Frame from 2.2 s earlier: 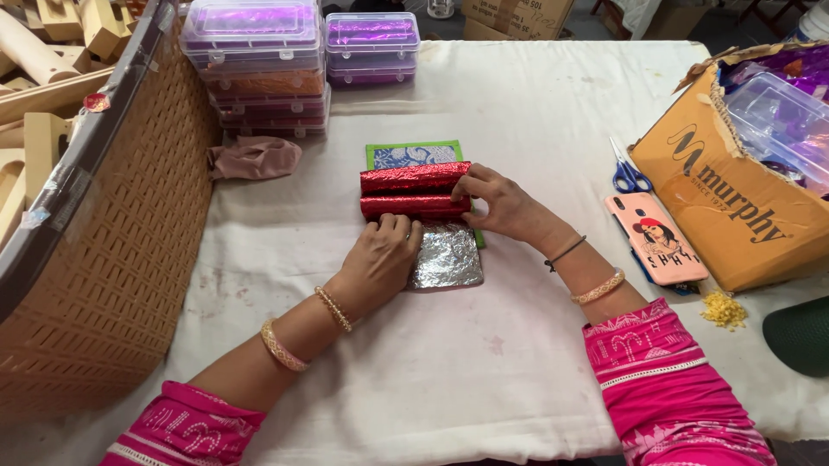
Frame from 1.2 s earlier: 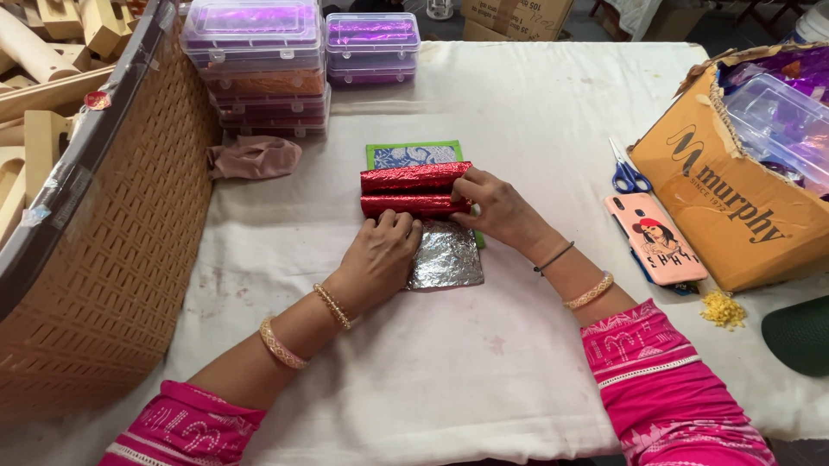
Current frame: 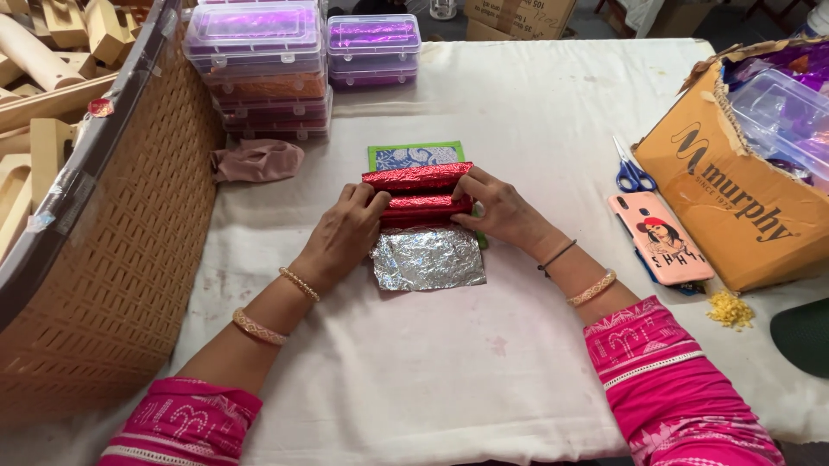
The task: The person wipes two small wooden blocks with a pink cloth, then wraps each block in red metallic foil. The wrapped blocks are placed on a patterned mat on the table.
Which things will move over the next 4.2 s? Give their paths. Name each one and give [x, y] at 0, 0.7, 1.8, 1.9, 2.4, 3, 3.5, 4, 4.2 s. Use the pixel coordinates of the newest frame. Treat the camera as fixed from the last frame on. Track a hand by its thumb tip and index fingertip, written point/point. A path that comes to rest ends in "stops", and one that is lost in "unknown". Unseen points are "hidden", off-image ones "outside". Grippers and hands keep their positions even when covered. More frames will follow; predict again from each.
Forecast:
red and silver foil sheet: [427, 256] [421, 267] [437, 277] [437, 277] [438, 276] [437, 274] stops
left hand: [375, 219]/[385, 196] [378, 218]/[373, 193] [390, 230]/[389, 198] [387, 225]/[390, 198] [387, 221]/[383, 201] [381, 215]/[378, 208] stops
right hand: [456, 220]/[461, 199] [456, 216]/[461, 194] [449, 219]/[449, 204] [449, 217]/[449, 203] [449, 215]/[454, 205] [465, 212]/[466, 202] [466, 208]/[467, 194] [469, 204]/[465, 189] [472, 205]/[465, 188]

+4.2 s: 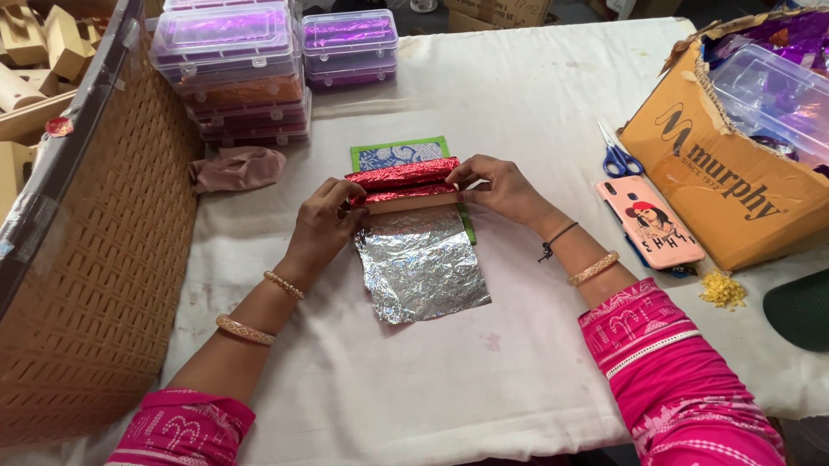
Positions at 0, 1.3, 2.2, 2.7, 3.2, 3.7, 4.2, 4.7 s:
left hand: [366, 209]/[362, 196] [357, 215]/[363, 209] [365, 215]/[362, 210] [370, 212]/[361, 191] [362, 217]/[360, 199] [363, 217]/[361, 206] [361, 219]/[364, 208] [367, 221]/[365, 213]
right hand: [459, 198]/[450, 181] [455, 205]/[456, 196] [454, 204]/[455, 197] [453, 204]/[456, 198] [454, 205]/[457, 200] [452, 207]/[459, 201] [449, 208]/[456, 198] [449, 209]/[449, 196]

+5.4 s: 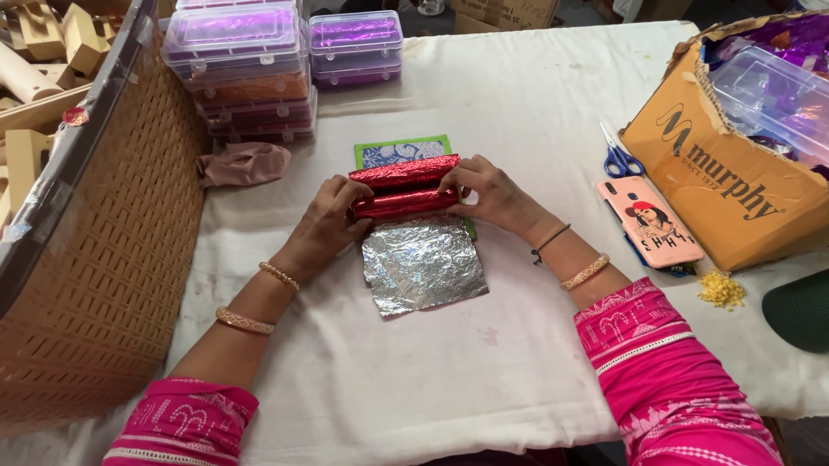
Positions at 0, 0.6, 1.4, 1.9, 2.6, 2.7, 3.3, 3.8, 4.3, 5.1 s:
left hand: [371, 222]/[368, 194] [369, 223]/[368, 198] [374, 229]/[368, 209] [374, 231]/[369, 213] [374, 235]/[368, 216] [373, 233]/[369, 215] [370, 226]/[378, 201] [367, 228]/[371, 218] [365, 231]/[375, 223] [371, 227]/[380, 207]
right hand: [449, 214]/[445, 191] [446, 215]/[443, 189] [446, 224]/[444, 194] [443, 208]/[442, 194] [447, 215]/[437, 194] [447, 216]/[435, 193] [447, 215]/[439, 192] [444, 222]/[442, 197] [444, 220]/[442, 209] [435, 227]/[435, 198]

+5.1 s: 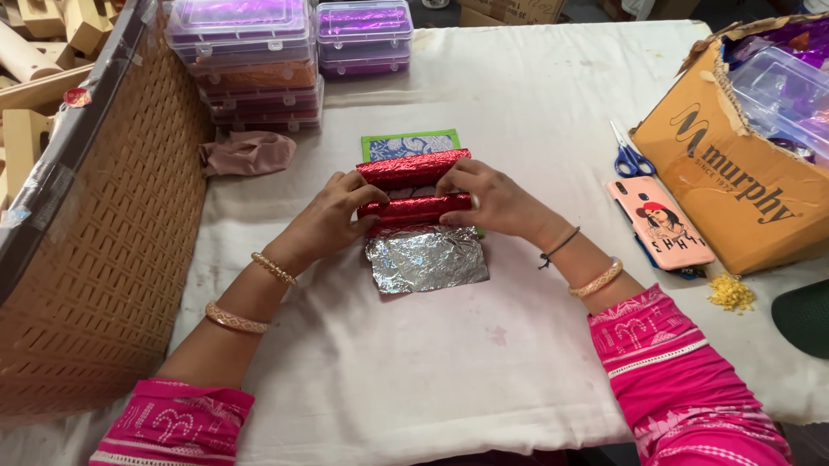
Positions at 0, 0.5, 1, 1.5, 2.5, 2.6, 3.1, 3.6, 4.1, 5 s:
left hand: [376, 222]/[385, 202] [467, 308]/[448, 261] [464, 306]/[443, 267] [402, 220]/[405, 209] [387, 227]/[399, 210] [387, 227]/[399, 213] [417, 283]/[416, 254] [407, 275]/[404, 272] [402, 270]/[402, 266] [396, 286]/[402, 266]
right hand: [442, 223]/[443, 194] [437, 219]/[424, 196] [437, 218]/[426, 196] [441, 221]/[431, 202] [436, 225]/[433, 215] [436, 226]/[428, 206] [434, 229]/[421, 203] [435, 229]/[419, 203] [437, 234]/[422, 210] [432, 238]/[424, 215]

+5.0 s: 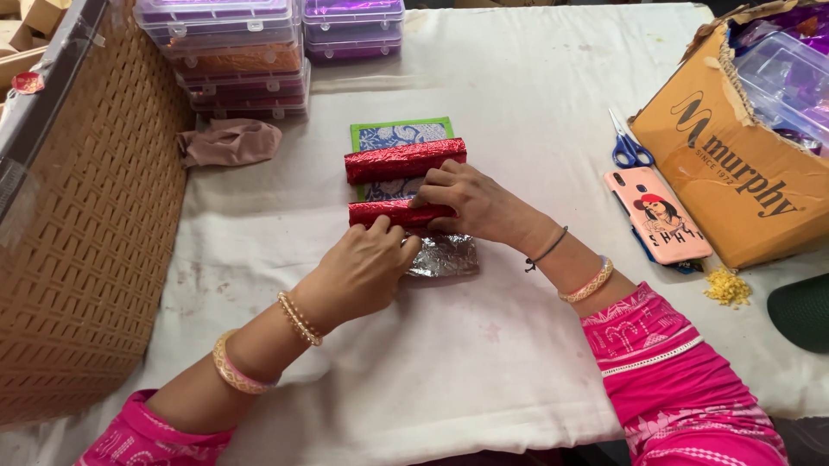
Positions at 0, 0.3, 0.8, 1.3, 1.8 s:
red and silver foil sheet: [429, 254] [417, 222] [412, 215] [413, 210] [419, 210]
left hand: [390, 279]/[396, 258] [390, 223]/[390, 218] [386, 196]/[378, 199] [389, 193]/[380, 190] [387, 192]/[380, 182]
right hand: [427, 229]/[419, 206] [432, 229]/[421, 201] [427, 210]/[427, 206] [438, 215]/[434, 196] [441, 206]/[428, 187]

